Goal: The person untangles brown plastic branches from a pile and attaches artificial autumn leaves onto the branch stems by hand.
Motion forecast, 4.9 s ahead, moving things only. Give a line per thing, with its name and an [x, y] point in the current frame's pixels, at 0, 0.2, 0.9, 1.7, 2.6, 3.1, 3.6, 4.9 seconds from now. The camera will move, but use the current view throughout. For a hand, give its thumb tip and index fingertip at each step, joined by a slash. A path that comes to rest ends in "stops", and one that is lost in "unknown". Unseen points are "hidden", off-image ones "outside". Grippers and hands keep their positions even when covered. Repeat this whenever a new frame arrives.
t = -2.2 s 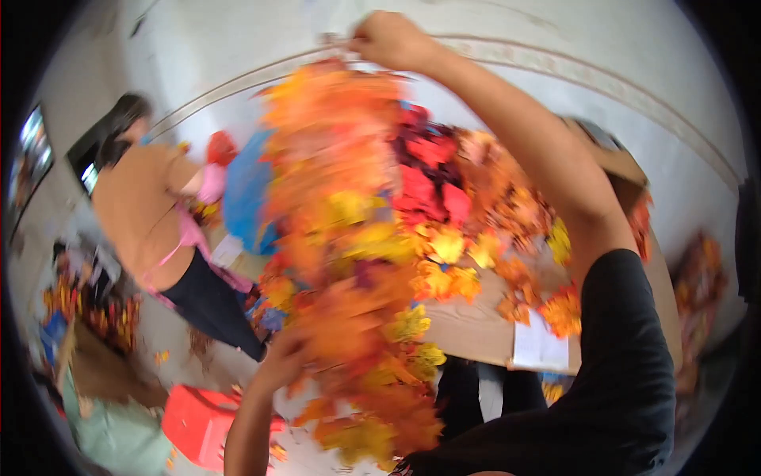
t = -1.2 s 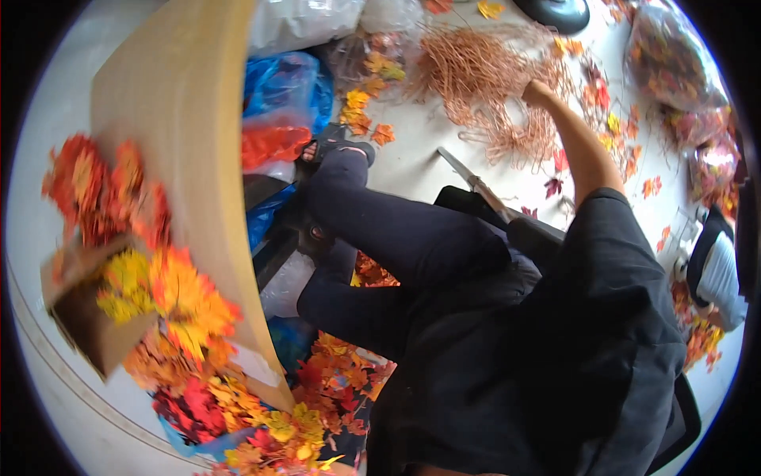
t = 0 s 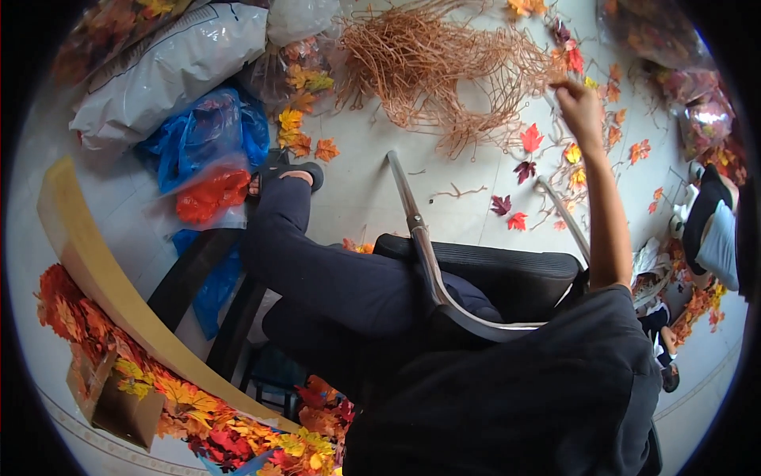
brown plastic branch: [529, 89] [554, 62] [302, 104] [280, 237] [252, 307] [268, 363] [297, 308] [316, 327]
brown plastic branch: hidden hidden hidden hidden hidden outside [375, 231] [97, 258]
left hand: [306, 406]/[309, 403] [326, 396]/[329, 392] [310, 376]/[316, 355] [257, 228]/[250, 191] [221, 345]/[257, 364] [219, 334]/[235, 341] [273, 280]/[288, 277] [253, 306]/[255, 305]
right hand: [557, 91]/[551, 86] [593, 36]/[571, 21] [423, 84]/[387, 88] [671, 236]/[538, 143] [354, 178]/[380, 190] [582, 21]/[558, 9] [337, 261]/[334, 248] [46, 301]/[42, 272]

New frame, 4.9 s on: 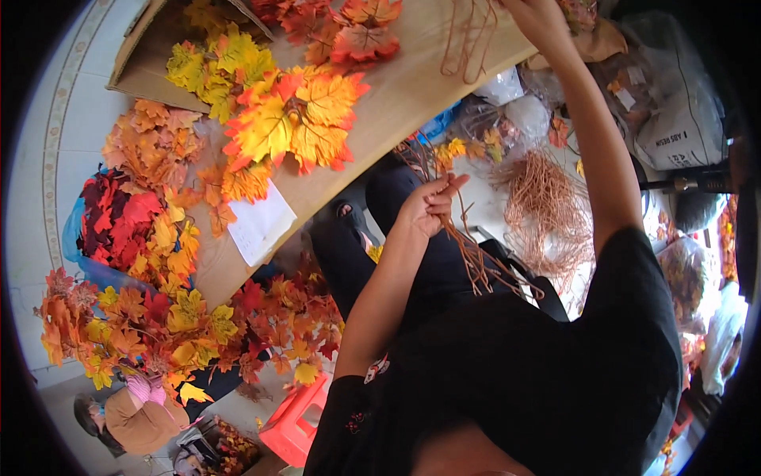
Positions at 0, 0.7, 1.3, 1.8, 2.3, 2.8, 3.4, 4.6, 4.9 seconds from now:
brown plastic branch: [458, 232] [492, 240] [547, 250] [381, 259] [196, 296] [139, 242] [94, 232] [154, 323] [223, 355]
brown plastic branch: [470, 36] [461, 7] stops
left hand: [442, 175]/[449, 176] [478, 177]/[496, 191] [539, 204]/[550, 203] [391, 268]/[385, 208] [189, 349]/[198, 279] [146, 245]/[152, 241] [101, 232]/[109, 229] [130, 298]/[149, 288] [158, 328]/[182, 305]
right hand: outside [570, 219]/[568, 211] [590, 178]/[576, 170] [364, 169]/[363, 171] [179, 278]/[181, 269] [129, 230]/[133, 230] [89, 203]/[96, 206] [149, 312]/[155, 299] [206, 335]/[212, 332]

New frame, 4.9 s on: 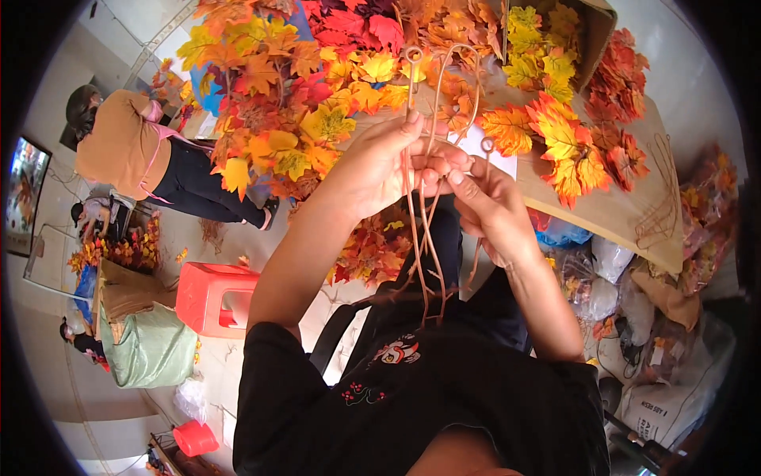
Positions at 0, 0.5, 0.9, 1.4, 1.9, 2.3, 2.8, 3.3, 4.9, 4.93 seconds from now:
brown plastic branch: [426, 196] [412, 291] [419, 215] [395, 248] [370, 270] [501, 164] [475, 157] [453, 164] [435, 178] [432, 177]
red-orange leaf sprig: hidden hidden hidden hidden hidden hidden [619, 120] [531, 142] [443, 129] [437, 122]
left hand: [414, 108]/[446, 129] [325, 132]/[323, 124] [207, 123]/[212, 122] [258, 93]/[278, 73] [332, 58]/[370, 44] [487, 82]/[506, 83] [481, 136]/[485, 138] [459, 128]/[456, 132] [455, 153]/[461, 156] [444, 150]/[452, 155]
right hand: [456, 171]/[445, 175] [499, 257]/[492, 264] [646, 336]/[646, 336] [648, 328]/[642, 333] [510, 252]/[516, 238] [617, 186]/[617, 189] [613, 121]/[618, 124] [554, 140]/[554, 133] [462, 132]/[464, 128] [449, 131]/[451, 127]

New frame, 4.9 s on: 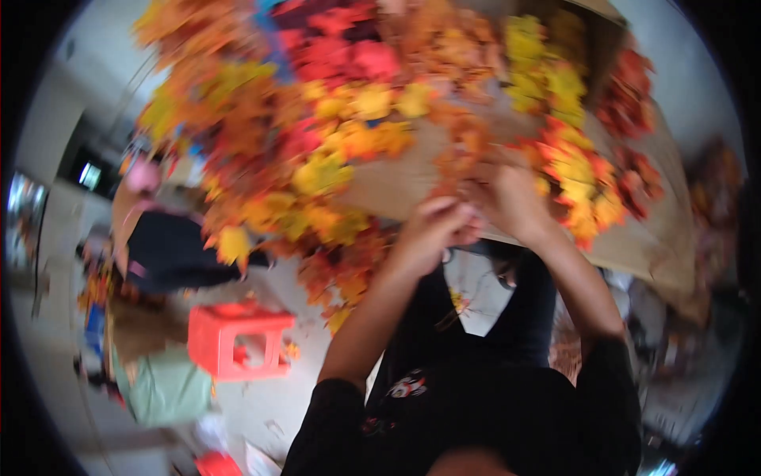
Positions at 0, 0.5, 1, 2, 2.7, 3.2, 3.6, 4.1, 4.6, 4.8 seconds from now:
brown plastic branch: [452, 238] [448, 230] [451, 222] [445, 249] [444, 247] [439, 248] [408, 253] [406, 232] [429, 228] [431, 231]
red-orange leaf sprig: [458, 176] [444, 156] [439, 149] [433, 181] [446, 195] [437, 207] [417, 171] [394, 140] [401, 137] [405, 137]
yellow-green leaf sprig: hidden [571, 107] [572, 105] [465, 229] [453, 246] [437, 259] [415, 221] [392, 190] [370, 172] [368, 172]
orange leaf sprig: hidden [484, 132] [484, 132] [484, 132] [484, 132] [484, 132] [484, 132] [472, 127] [447, 222] [439, 228]
left hand: [465, 206]/[473, 209] [429, 182]/[439, 185] [431, 181]/[437, 179] [436, 193]/[448, 192] [444, 206]/[450, 197] [435, 212]/[439, 205] [404, 203]/[416, 211] [387, 185]/[395, 181] [419, 182]/[423, 182] [420, 185]/[426, 185]
right hand: [471, 187]/[473, 181] [570, 100]/[571, 97] [568, 88]/[569, 86] [461, 214]/[460, 207] [459, 216]/[455, 209] [453, 217]/[448, 215] [468, 138]/[470, 132] [483, 104]/[478, 98] [442, 202]/[436, 193] [439, 206]/[434, 193]

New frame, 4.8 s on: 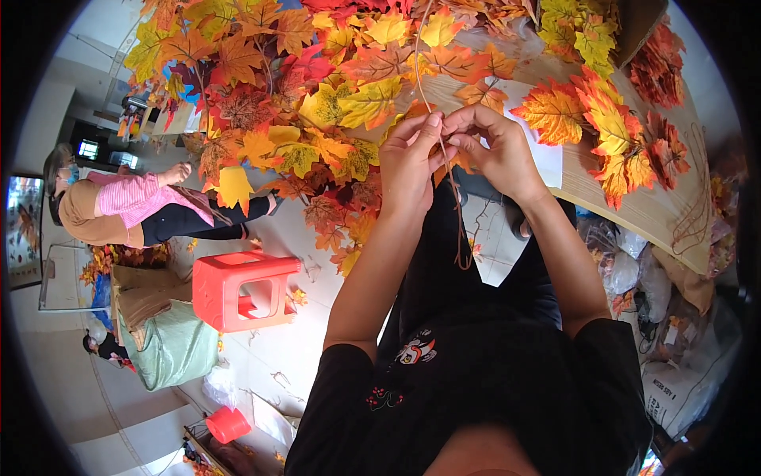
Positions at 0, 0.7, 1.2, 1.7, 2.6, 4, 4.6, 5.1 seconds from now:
brown plastic branch: [447, 167] [453, 164] [454, 165] [456, 173] [467, 184] [465, 189] [470, 170] [463, 180]
red-orange leaf sprig: [414, 63] [423, 64] [430, 67] [437, 69] [455, 75] [430, 72] [412, 65] [408, 71]
yellow-green leaf sprig: [372, 102] [375, 106] [377, 104] [379, 101] [426, 120] [437, 117] [435, 107] [428, 115]
orange leaf sprig: [454, 164] [462, 165] [463, 169] [463, 171] [476, 179] [463, 119] [466, 100] [461, 108]
red-orange leaf sprig: hidden hidden hidden hidden hidden [661, 125] [496, 190] [471, 199]
right hand: [455, 139]/[449, 124] [459, 142]/[459, 128] [460, 142]/[460, 129] [461, 144]/[461, 131] [478, 140]/[488, 137] [667, 119]/[668, 119] [522, 169]/[518, 160] [482, 163]/[479, 148]

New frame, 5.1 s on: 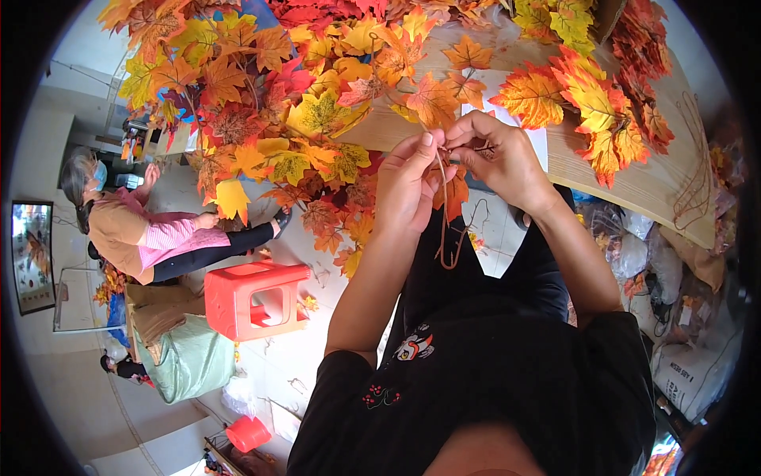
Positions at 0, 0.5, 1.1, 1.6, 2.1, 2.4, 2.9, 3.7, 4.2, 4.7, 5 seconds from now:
brown plastic branch: [442, 173] [448, 177] [441, 189] [494, 241] [545, 305] [538, 296] [501, 238] [496, 244] [497, 252] stops
red-orange leaf sprig: [378, 74] [392, 67] [367, 87] [382, 129] [513, 221] [536, 242] hidden hidden hidden hidden hidden
yellow-green leaf sprig: [402, 113] [391, 113] [381, 126] [371, 205] [498, 260] [498, 281] hidden hidden hidden hidden hidden
orange leaf sprig: [433, 102] [443, 106] [417, 114] [433, 175] [534, 259] [547, 273] [503, 184] [469, 175] [475, 171] [476, 168] [492, 178]
red-orange leaf sprig: [452, 190] [454, 199] [451, 186] [516, 170] [550, 320] [536, 277] [511, 221] [512, 184] [498, 194] [501, 196] [506, 202]
large yellow red-tipped leaf sprig: hidden hidden hidden hidden [621, 148] [621, 148] [609, 138] [524, 260] [509, 259] [507, 256] [503, 265]
left hand: [426, 135]/[437, 133] [439, 146]/[448, 144] [429, 162]/[421, 155] [488, 238]/[486, 232] [546, 310]/[548, 317] [540, 284]/[542, 292] [501, 217]/[505, 214] [498, 211]/[503, 213] [501, 216]/[507, 219] [502, 218]/[508, 220] [506, 224]/[511, 225]
right hand: [460, 153]/[455, 139] [459, 158]/[462, 144] [447, 156]/[450, 142] [477, 213]/[481, 203] [552, 295]/[549, 290] [555, 269]/[552, 262] [630, 121]/[631, 115] [531, 242]/[534, 237] [515, 238]/[513, 234] stops

